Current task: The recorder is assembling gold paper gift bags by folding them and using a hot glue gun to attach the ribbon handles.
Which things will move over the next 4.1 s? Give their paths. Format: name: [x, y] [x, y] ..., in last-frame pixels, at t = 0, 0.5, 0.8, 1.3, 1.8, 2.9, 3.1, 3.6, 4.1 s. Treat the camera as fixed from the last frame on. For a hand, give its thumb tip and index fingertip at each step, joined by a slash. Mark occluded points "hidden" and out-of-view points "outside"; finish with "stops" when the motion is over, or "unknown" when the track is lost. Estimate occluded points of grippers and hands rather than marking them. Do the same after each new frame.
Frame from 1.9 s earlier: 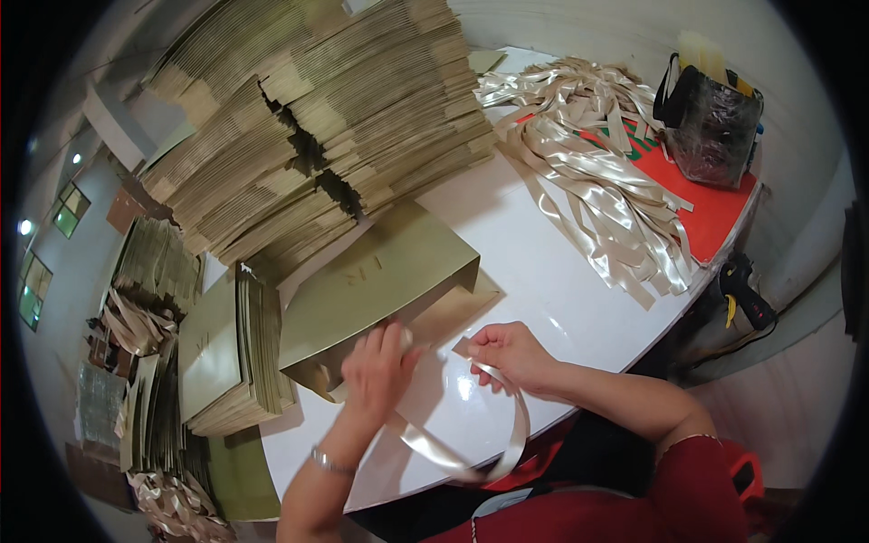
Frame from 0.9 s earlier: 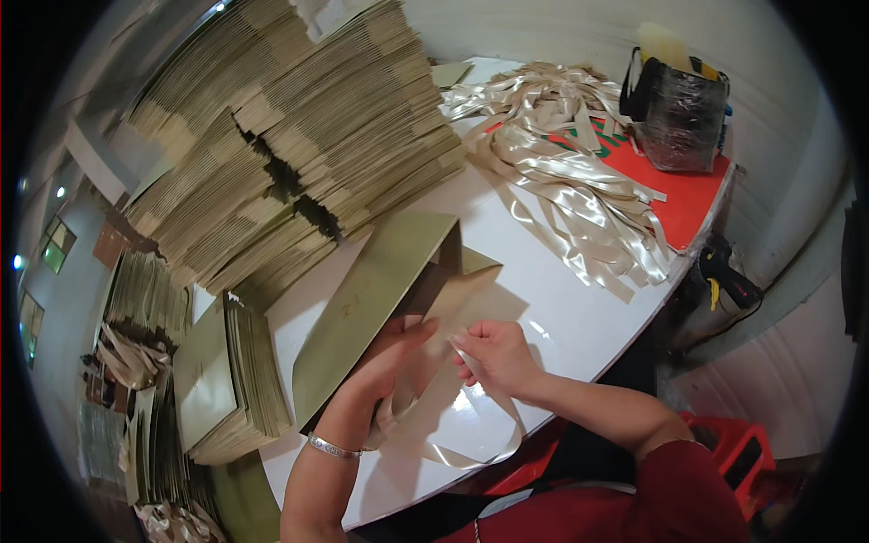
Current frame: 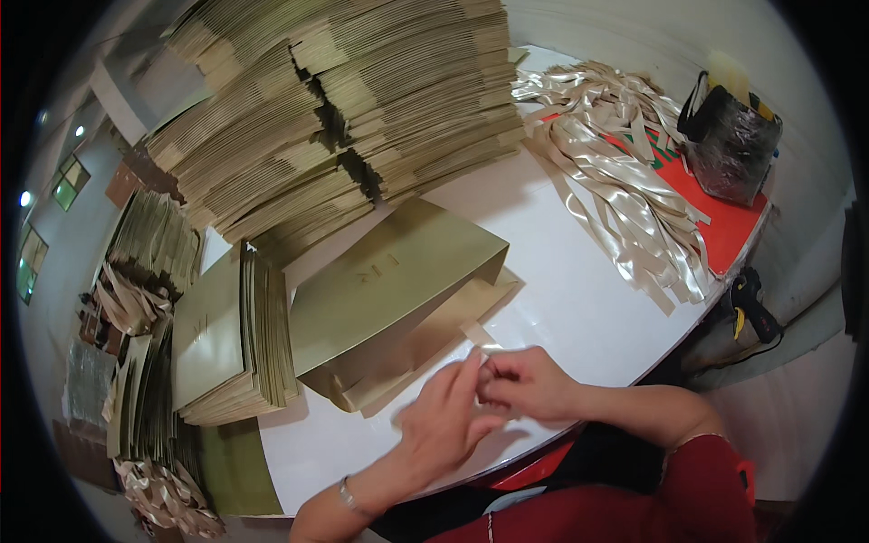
gold paper gift bag: [398, 299] [404, 278] [387, 278] [394, 288] [400, 294] [426, 275] [430, 270] [429, 274] [438, 279]
champagne satin ribbon: [478, 337] [495, 455] [494, 483] [490, 488] [481, 487] [514, 470] stops
left hand: [506, 408]/[481, 354] [380, 364]/[380, 364] [390, 367]/[398, 364] [393, 365]/[407, 372] [400, 371]/[419, 377] [402, 386]/[412, 366] [408, 384]/[420, 360] [421, 386]/[425, 368] [494, 333]/[492, 327]
right hand: [484, 391]/[474, 391] [405, 342]/[407, 331] [392, 332]/[401, 317] [386, 346]/[395, 330] [408, 366]/[406, 361] [533, 310]/[528, 301] [478, 400]/[477, 394] [494, 372]/[484, 355] [683, 275]/[687, 260]

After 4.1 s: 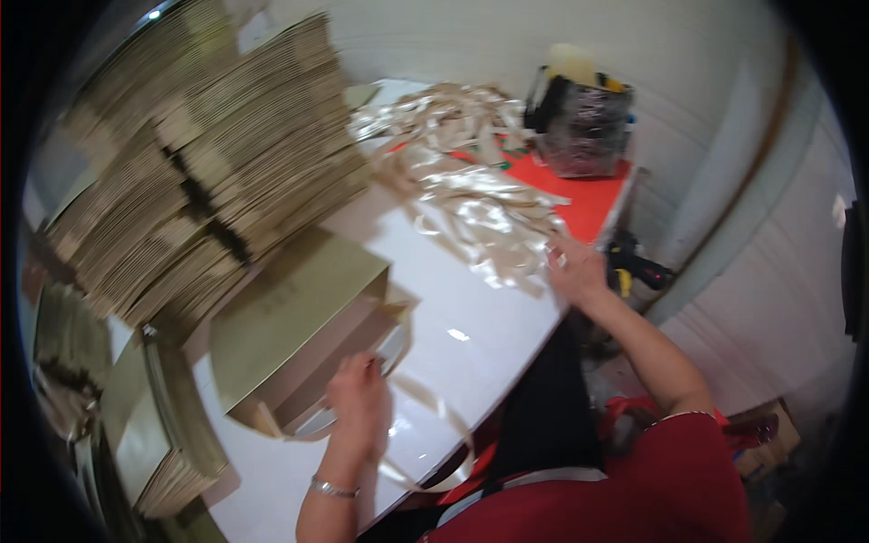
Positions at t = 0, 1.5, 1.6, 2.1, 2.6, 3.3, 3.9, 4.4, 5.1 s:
black and yellow hot glue gun: [638, 266] [461, 363] [461, 365] [420, 403] [418, 391] [415, 355] [625, 271] [631, 257] [635, 263]
left hand: [376, 363]/[372, 358] [341, 407]/[334, 391] [322, 434]/[320, 422] [342, 436]/[339, 434] [339, 435]/[334, 437] [353, 442]/[347, 445] [337, 441]/[331, 443] [324, 428]/[320, 431] [362, 384]/[343, 380]
right hand: [549, 257]/[551, 243] [478, 412]/[471, 392] [480, 414]/[474, 395] [446, 450]/[440, 434] [452, 439]/[437, 419] [434, 405]/[431, 391] [605, 308]/[609, 288] [621, 277]/[633, 273] [357, 375]/[357, 352]

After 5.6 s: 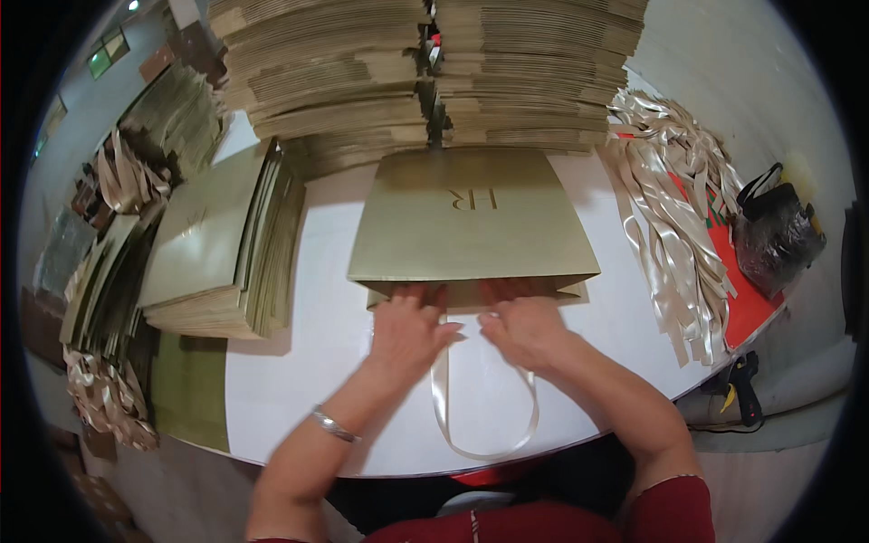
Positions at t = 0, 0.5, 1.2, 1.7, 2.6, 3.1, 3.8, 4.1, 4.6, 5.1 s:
gold paper gift bag: [472, 227] [476, 227] [503, 236] [457, 299] [470, 300] [458, 276] [466, 258] stops
champagne satin ribbon: [489, 455] [489, 455] [509, 502] [436, 339] [506, 453] [471, 480] [461, 185] stops
champagne satin ribbon: hidden hidden hidden hidden hidden hidden [645, 271] [562, 364] [494, 369] [550, 453]
left hand: [449, 324]/[429, 294] [462, 335]/[445, 292] [479, 368]/[469, 347] [408, 444]/[400, 411] [362, 421]/[361, 393] [404, 418]/[407, 411] [513, 386]/[524, 355] [525, 406]/[520, 403] [301, 450]/[305, 453] [506, 371]/[498, 346]
right hand: [497, 323]/[501, 295] [510, 325]/[519, 285] [458, 260]/[461, 252] [541, 371]/[533, 353] [597, 386]/[588, 366] [533, 385]/[503, 361] [655, 246]/[642, 250] [590, 318]/[578, 305] [639, 275]/[628, 273] [553, 332]/[548, 343]

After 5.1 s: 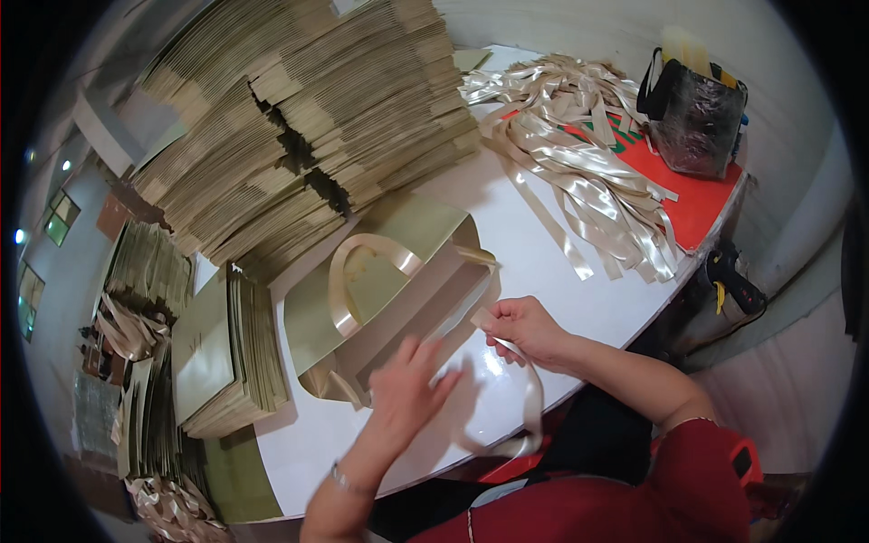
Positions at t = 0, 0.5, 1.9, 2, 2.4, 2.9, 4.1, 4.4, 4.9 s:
gold paper gift bag: [387, 292] [387, 285] [361, 306] [361, 306] [363, 302] [357, 304] [384, 303] [387, 284] [383, 281]
champagne satin ribbon: [530, 428] [516, 437] [470, 411] [425, 352] [430, 488] [425, 497] [461, 462] [461, 462] [509, 434]
left hand: [449, 372]/[433, 355] [434, 298]/[434, 307] [482, 396]/[463, 328] [468, 409]/[446, 356] [382, 406]/[389, 405] [370, 375]/[380, 378] [371, 415]/[376, 397] [385, 397]/[395, 373] [436, 349]/[439, 326]
right hand: [480, 323]/[484, 334] [465, 315]/[470, 323] [450, 363]/[443, 371] [443, 388]/[437, 389] [382, 368]/[380, 353] [350, 354]/[359, 339] [498, 338]/[481, 317] [497, 297]/[496, 293] [511, 352]/[502, 349]

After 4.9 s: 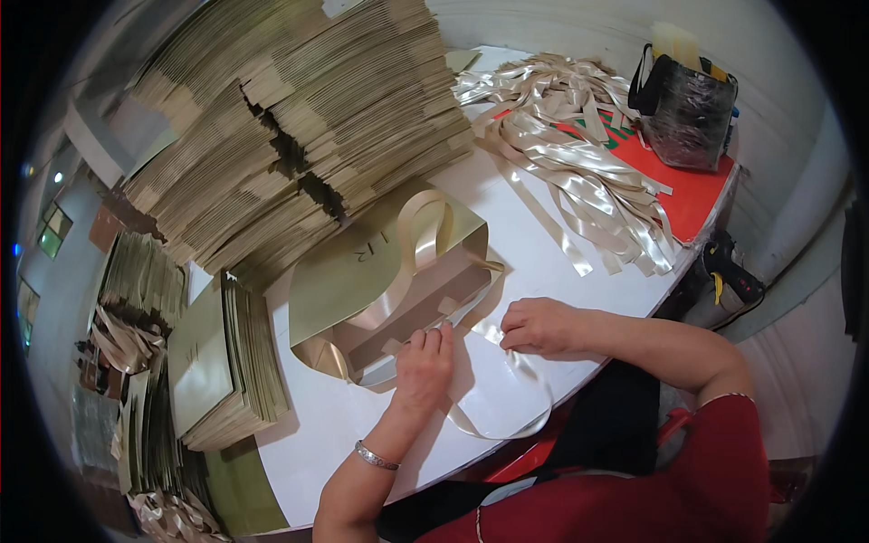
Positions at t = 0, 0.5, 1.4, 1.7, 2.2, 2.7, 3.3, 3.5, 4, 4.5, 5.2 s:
gold paper gift bag: [388, 281] [393, 279] [397, 286] stops
champagne satin ribbon: [523, 428] [515, 451] stops
black and yellow hot glue gun: [730, 271] [730, 271] [635, 317] [538, 347] [553, 344] [551, 345] [495, 378] [490, 364] [495, 361] [492, 361] [466, 341]
left hand: [443, 347]/[446, 325] [456, 341]/[450, 328] [458, 312]/[458, 304] [461, 312]/[458, 301] [459, 404]/[452, 389] [424, 405]/[422, 395] [415, 394]/[414, 389] [415, 393]/[414, 389] [418, 394]/[417, 388] [414, 400]/[413, 395] [421, 403]/[420, 399]
right hand: [519, 347]/[509, 345] [530, 368]/[518, 356] [630, 374]/[615, 331] [546, 389]/[539, 366] [559, 390]/[554, 371] [558, 390]/[556, 373] [514, 420]/[509, 401] [522, 409]/[506, 389] [528, 407]/[512, 384] [528, 404]/[511, 384] [499, 373]/[489, 360]

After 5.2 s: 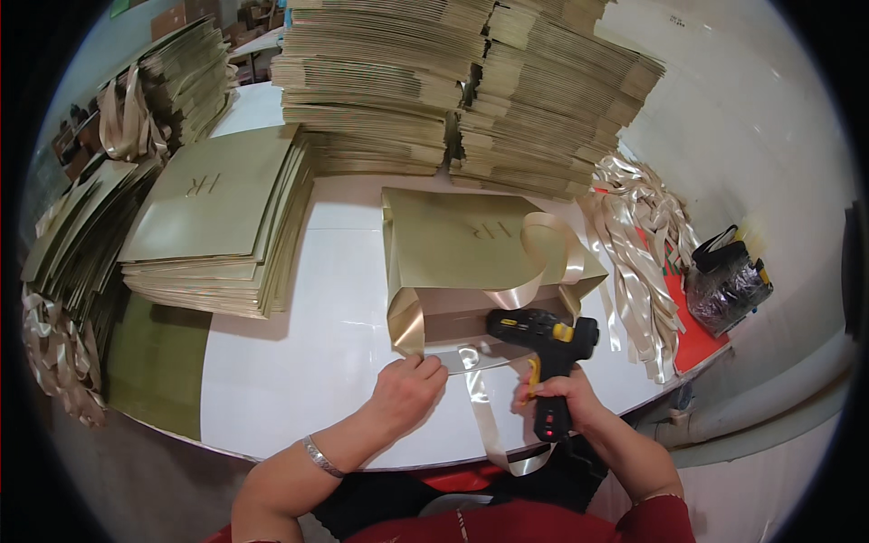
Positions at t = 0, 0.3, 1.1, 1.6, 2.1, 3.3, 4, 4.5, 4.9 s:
gold paper gift bag: [485, 269] [491, 271] [504, 273] [479, 247] [477, 258] [363, 218] [49, 232] [61, 213] [61, 213]
champagne satin ribbon: [543, 220] [543, 220] [543, 220] [525, 184] [444, 390] [429, 448] hidden hidden hidden
champagne satin ribbon: [519, 467] [519, 467] [519, 467] [474, 463] [485, 479] [427, 469] hidden hidden hidden
black and yellow hot glue gun: [550, 350] [591, 347] [692, 399] [699, 407] stops
gold paper gift bag: [208, 193] [208, 193] [208, 193] [208, 193] [208, 193] [208, 193] [206, 195] [419, 306] [469, 275]
left hand: [434, 382]/[439, 378] [428, 378]/[432, 379] [435, 351]/[434, 352] [436, 313]/[437, 293] [463, 359]/[449, 332] [398, 341]/[383, 322] [86, 272]/[69, 267] [365, 400]/[363, 346] [477, 384]/[469, 353]
right hand: [536, 390]/[527, 375] [573, 388]/[576, 378] [676, 404]/[682, 410] [521, 325]/[518, 310] [492, 360]/[495, 337] [486, 321]/[472, 301] [215, 267]/[231, 250] [494, 379]/[497, 372] [565, 308]/[568, 304]

